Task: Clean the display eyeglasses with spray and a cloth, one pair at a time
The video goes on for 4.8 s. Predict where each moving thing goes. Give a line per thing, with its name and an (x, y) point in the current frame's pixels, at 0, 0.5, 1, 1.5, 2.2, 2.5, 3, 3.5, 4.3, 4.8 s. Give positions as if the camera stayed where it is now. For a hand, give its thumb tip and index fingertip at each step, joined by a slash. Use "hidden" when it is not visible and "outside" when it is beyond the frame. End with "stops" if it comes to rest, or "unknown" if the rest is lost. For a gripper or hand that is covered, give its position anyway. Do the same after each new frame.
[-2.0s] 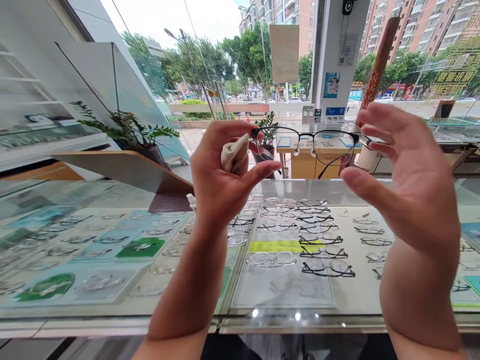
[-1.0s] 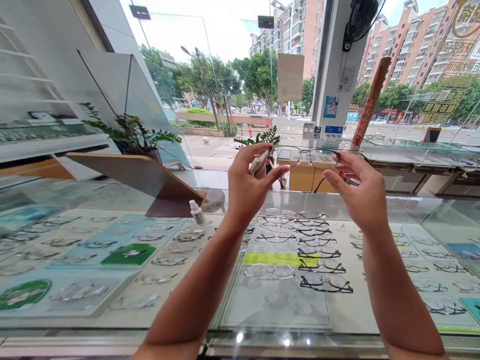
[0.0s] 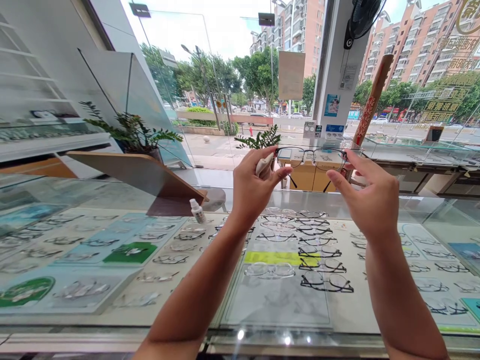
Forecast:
right hand: (327, 171)/(338, 149) (324, 169)/(334, 145) (316, 170)/(326, 140) (325, 165)/(329, 142) (340, 158)/(328, 147) (342, 163)/(333, 145) (345, 164)/(336, 147) (346, 156)/(337, 149) (349, 154)/(340, 157) (348, 154)/(340, 157)

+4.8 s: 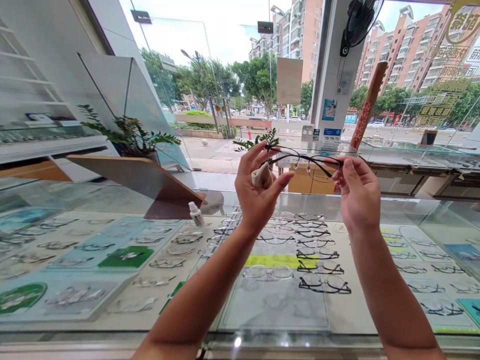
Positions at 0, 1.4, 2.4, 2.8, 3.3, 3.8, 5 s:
black half-rim eyeglasses: (304, 161) (313, 176) (311, 182) (279, 245) (272, 252) (276, 256) (276, 256)
black half-rim eyeglasses: hidden hidden hidden hidden hidden (274, 235) (271, 212)
beige cleaning cloth: (261, 176) (280, 220) (266, 182) (239, 200) (264, 218) (273, 228) (254, 213)
left hand: (295, 178)/(267, 142) (296, 173)/(303, 181) (284, 182)/(278, 189) (247, 198)/(243, 204) (267, 219)/(266, 219) (275, 232)/(272, 232) (273, 211)/(266, 217)
right hand: (344, 157)/(336, 161) (312, 189)/(310, 160) (309, 195)/(314, 194) (279, 241)/(279, 245) (277, 253)/(278, 257) (288, 239)/(286, 240) (285, 222)/(288, 225)

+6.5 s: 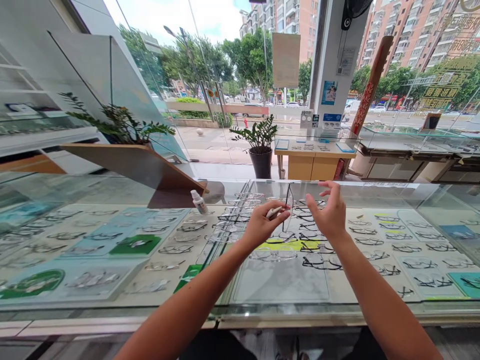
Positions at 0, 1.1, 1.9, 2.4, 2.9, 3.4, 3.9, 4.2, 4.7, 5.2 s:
black half-rim eyeglasses: (287, 207) (289, 207) (284, 203) (288, 206) (288, 209) (304, 199) (308, 195) (310, 194) (313, 192) (298, 206)
beige cleaning cloth: (273, 212) (275, 214) (270, 211) (273, 215) (277, 217) (231, 186) (227, 192) (225, 194) (222, 199) (261, 228)
small white spray bottle: (199, 202) (199, 202) (199, 202) (199, 202) (199, 202) (199, 202) (200, 197) (200, 196) (207, 181) (261, 206)
left hand: (290, 212)/(287, 210) (293, 215)/(288, 212) (288, 210)/(283, 208) (291, 216)/(281, 206) (293, 221)/(284, 207) (237, 178)/(238, 184) (189, 181)/(182, 185) (216, 196)/(196, 194) (225, 179)/(215, 179) (261, 192)/(265, 207)
right hand: (308, 194)/(320, 186) (305, 202)/(309, 184) (289, 211)/(283, 206) (286, 212)/(283, 210) (286, 212)/(282, 213) (301, 198)/(298, 200) (306, 195)/(302, 196) (308, 193)/(304, 194) (312, 191)/(307, 193) (293, 204)/(289, 209)

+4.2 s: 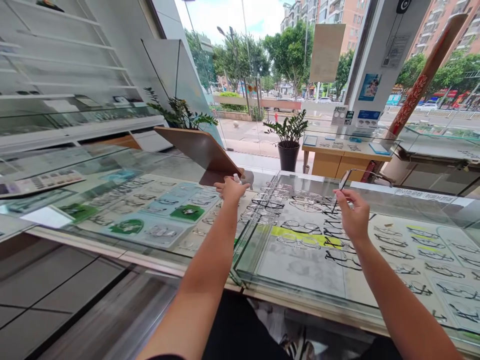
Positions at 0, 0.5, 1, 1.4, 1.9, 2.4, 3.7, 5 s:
black half-rim eyeglasses: (339, 192) (343, 190) (326, 202) (317, 207) (322, 204) (328, 201) (339, 197) (339, 198)
beige cleaning cloth: (258, 182) (255, 185) (290, 216) (292, 210) (296, 210) hidden hidden (311, 221)
small white spray bottle: (237, 180) (246, 167) (294, 196) (299, 199) (302, 200) (302, 201) (243, 180) (251, 182)
left hand: (249, 183)/(234, 178) (259, 168)/(251, 167) (294, 183)/(294, 198) (304, 192)/(300, 206) (306, 195)/(302, 209) (307, 200)/(300, 207) (249, 178)/(244, 183) (315, 203)/(309, 203)
right hand: (338, 191)/(333, 192) (342, 189)/(336, 191) (321, 199)/(316, 204) (314, 205)/(310, 213) (320, 201)/(314, 209) (326, 197)/(320, 204) (340, 193)/(336, 197) (339, 193)/(334, 199)

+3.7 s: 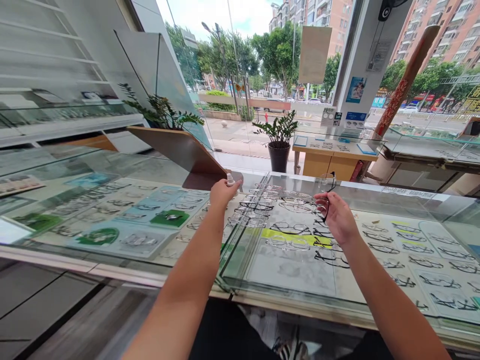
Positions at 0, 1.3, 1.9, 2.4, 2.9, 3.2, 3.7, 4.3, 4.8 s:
black half-rim eyeglasses: (328, 197) (327, 197) (319, 201) stops
beige cleaning cloth: hidden (301, 221) (303, 227) (307, 231) (306, 228) (303, 229) (304, 226) stops
left hand: (237, 180)/(232, 185) (304, 203)/(299, 204) (310, 212)/(301, 212) (314, 220)/(315, 223) (310, 214)/(313, 204) (310, 210)/(312, 205) (313, 217)/(314, 216) (314, 226)/(313, 221) (316, 224)/(312, 222)
right hand: (328, 193)/(324, 197) (327, 193)/(322, 199) (319, 198)/(313, 204) (320, 197)/(315, 204) (316, 200)/(310, 205) (314, 203)/(307, 207) (314, 202)/(308, 207) (319, 200)/(312, 207) (319, 199)/(314, 206)

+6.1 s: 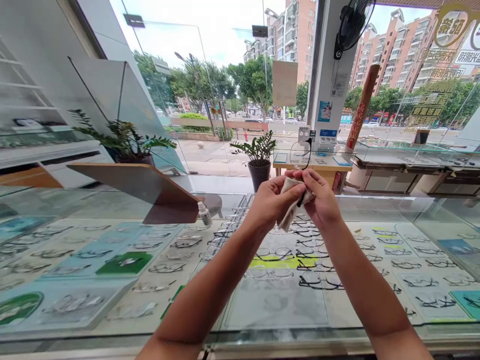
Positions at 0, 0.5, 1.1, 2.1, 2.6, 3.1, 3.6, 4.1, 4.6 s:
black half-rim eyeglasses: (306, 171) (312, 172) (305, 173) (299, 181) (297, 183) (293, 185) stops
beige cleaning cloth: (293, 201) (297, 199) (296, 201) (282, 202) (275, 190) (278, 192) (277, 192) (275, 190) (277, 184)
left hand: (308, 186)/(303, 182) (314, 199)/(312, 190) (304, 180)/(298, 196) (291, 178)/(282, 193) (274, 160)/(276, 181) (286, 174)/(287, 176) (283, 169)/(285, 170) (283, 176)/(281, 159) (285, 177)/(283, 176)
right hand: (302, 168)/(296, 176) (310, 166)/(304, 174) (301, 169)/(295, 175) (297, 178)/(294, 184) (295, 179)/(293, 187) (291, 183)/(288, 190) stops

